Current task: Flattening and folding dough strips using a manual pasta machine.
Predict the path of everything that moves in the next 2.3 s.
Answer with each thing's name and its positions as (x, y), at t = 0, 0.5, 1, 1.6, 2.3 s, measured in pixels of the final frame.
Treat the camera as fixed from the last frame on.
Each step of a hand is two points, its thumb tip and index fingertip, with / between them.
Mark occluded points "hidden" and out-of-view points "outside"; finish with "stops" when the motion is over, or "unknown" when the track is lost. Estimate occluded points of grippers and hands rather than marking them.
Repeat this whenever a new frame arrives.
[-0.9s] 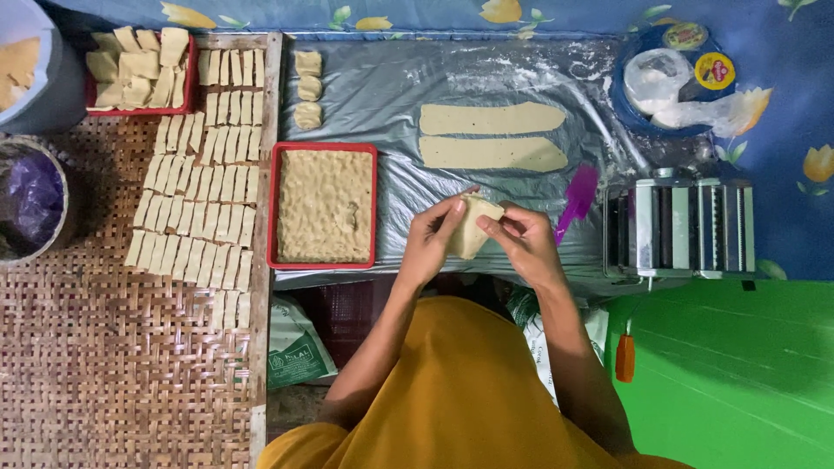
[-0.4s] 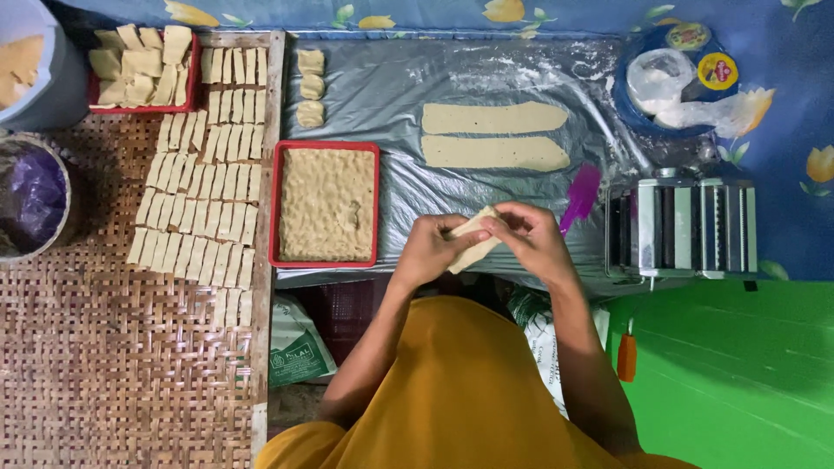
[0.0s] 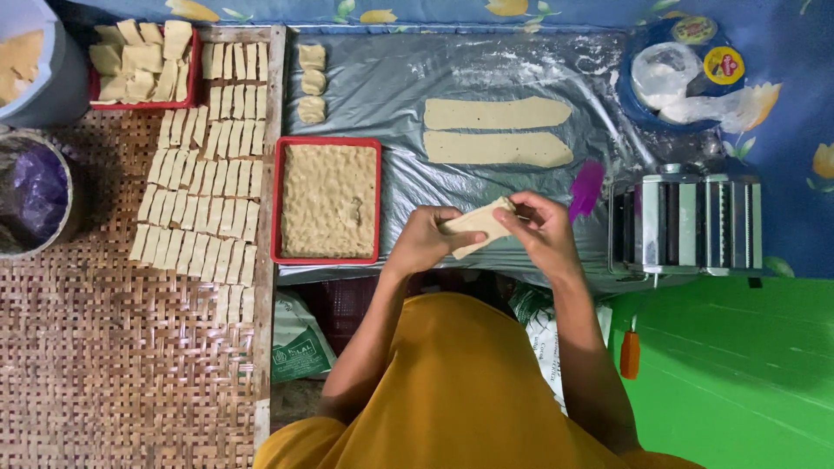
left hand: (484, 245)/(471, 241) (474, 224)/(463, 219) (461, 213)/(457, 211) (448, 224)/(462, 209) (450, 225)/(452, 202)
right hand: (495, 216)/(498, 207) (489, 216)/(491, 211) (504, 202)/(499, 200) (522, 192)/(511, 197) (510, 209)/(500, 213)

